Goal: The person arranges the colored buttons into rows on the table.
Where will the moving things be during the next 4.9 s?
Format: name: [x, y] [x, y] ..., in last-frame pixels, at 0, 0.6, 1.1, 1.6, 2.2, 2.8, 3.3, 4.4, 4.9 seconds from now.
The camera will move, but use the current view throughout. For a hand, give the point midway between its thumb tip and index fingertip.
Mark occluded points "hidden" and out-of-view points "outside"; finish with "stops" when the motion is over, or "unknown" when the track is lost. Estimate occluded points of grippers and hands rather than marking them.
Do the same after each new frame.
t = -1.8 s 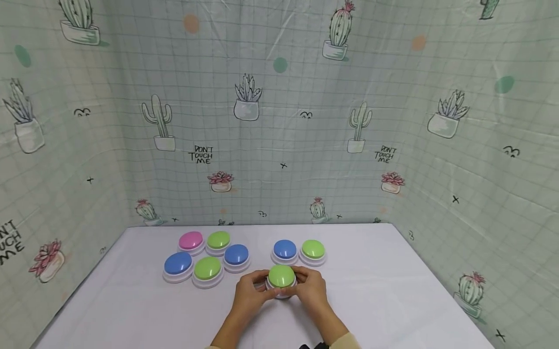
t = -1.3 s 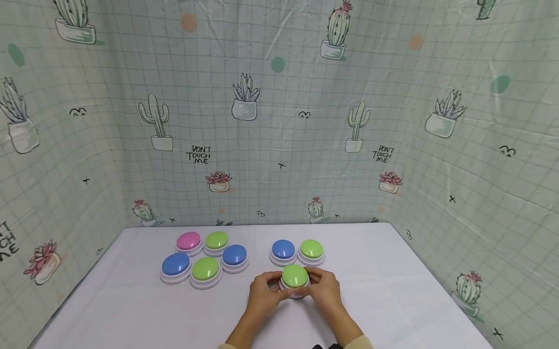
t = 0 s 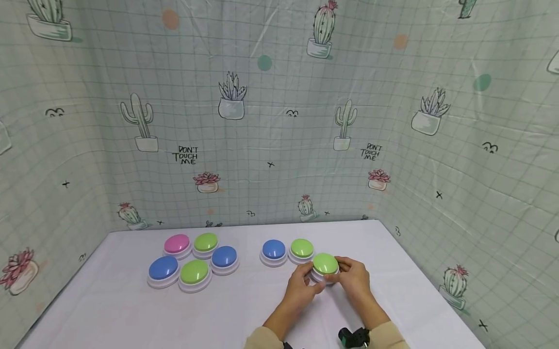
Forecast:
green button with white base: [325, 267] [331, 255] [330, 251] [329, 249] [329, 249] [329, 249] [328, 249] [329, 256] [330, 257]
left hand: [321, 271] [329, 264] [329, 262] [328, 260] [329, 260] [329, 260] [329, 260] [328, 274] [327, 280]
right hand: [331, 265] [338, 253] [336, 251] [336, 249] [335, 249] [336, 249] [336, 250] [339, 259] [338, 259]

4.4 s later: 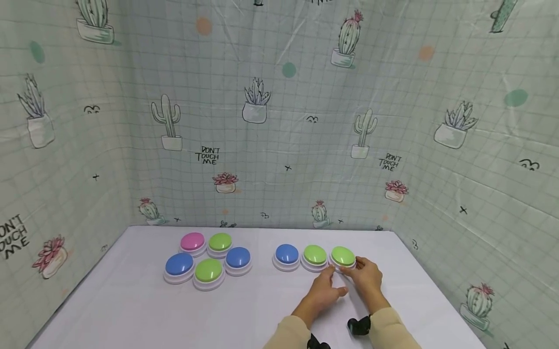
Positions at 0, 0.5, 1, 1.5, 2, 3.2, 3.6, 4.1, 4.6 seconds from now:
green button with white base: [209, 272] [209, 272] [209, 272] [209, 272] hidden [213, 272] [215, 275] [222, 278] [224, 279]
left hand: [342, 275] [340, 281] [332, 286] [297, 275] [236, 248] [214, 265] [213, 272] [218, 276] [222, 277]
right hand: [351, 261] [351, 261] [350, 260] [342, 250] [279, 248] [226, 272] [227, 273] [229, 275] [231, 277]

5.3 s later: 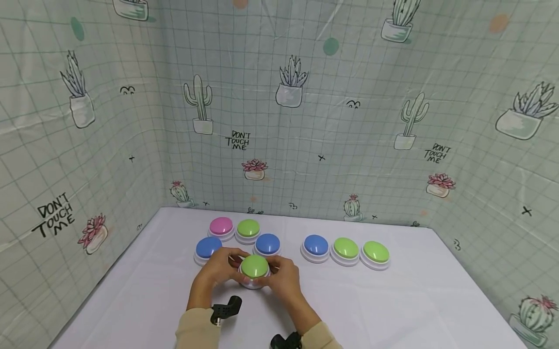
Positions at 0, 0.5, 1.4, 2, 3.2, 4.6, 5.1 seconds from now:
green button with white base: [255, 269] [256, 269] [264, 268] [271, 264] [294, 251] [313, 243] [319, 241]
left hand: [253, 267] [254, 268] [262, 265] [269, 263] [288, 250] [302, 244] [309, 243]
right hand: [261, 269] [263, 269] [272, 267] [279, 265] [301, 251] [317, 243] [324, 242]

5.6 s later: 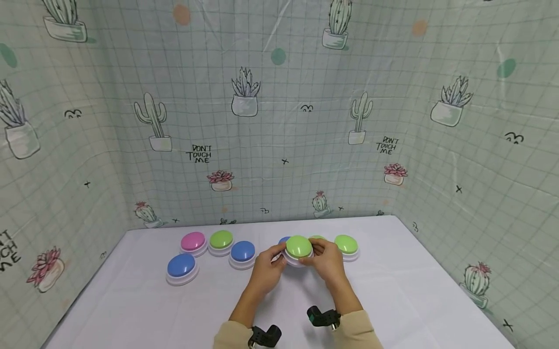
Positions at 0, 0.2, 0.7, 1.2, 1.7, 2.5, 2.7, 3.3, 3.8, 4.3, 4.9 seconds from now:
green button with white base: [299, 249] [307, 251] [332, 248] [355, 241] [372, 241] stops
left hand: [288, 250] [296, 251] [321, 254] [345, 249] [363, 252] [369, 257] stops
right hand: [306, 249] [315, 250] [337, 247] [360, 241] [377, 242] stops

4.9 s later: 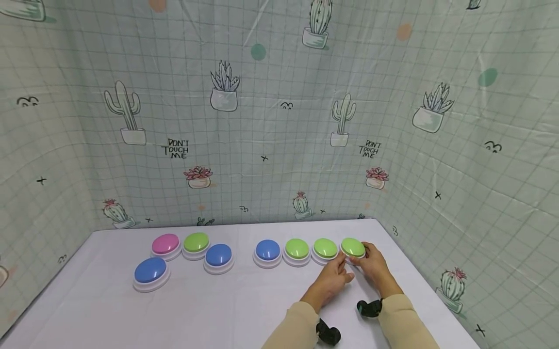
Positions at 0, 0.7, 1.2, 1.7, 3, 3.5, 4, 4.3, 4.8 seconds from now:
left hand: [350, 261] [346, 270] [309, 267] [251, 239] [209, 246] [212, 250] stops
right hand: [358, 249] [358, 247] [363, 247] [329, 227] [227, 248] stops

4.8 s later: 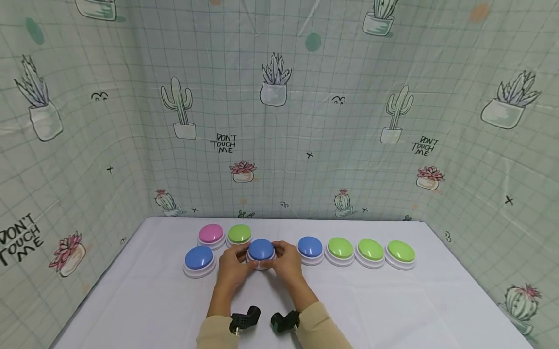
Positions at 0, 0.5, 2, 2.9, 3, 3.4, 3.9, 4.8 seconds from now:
blue button with white base: [261, 252] [267, 251] [313, 271] [316, 276] [316, 276] [317, 276] [316, 276] [315, 280]
left hand: [256, 252] [263, 250] [309, 270] [312, 276] [312, 275] [312, 275] [311, 276] [267, 250]
right hand: [269, 252] [276, 251] [322, 271] [325, 278] [325, 278] [325, 278] [326, 277] [321, 264]

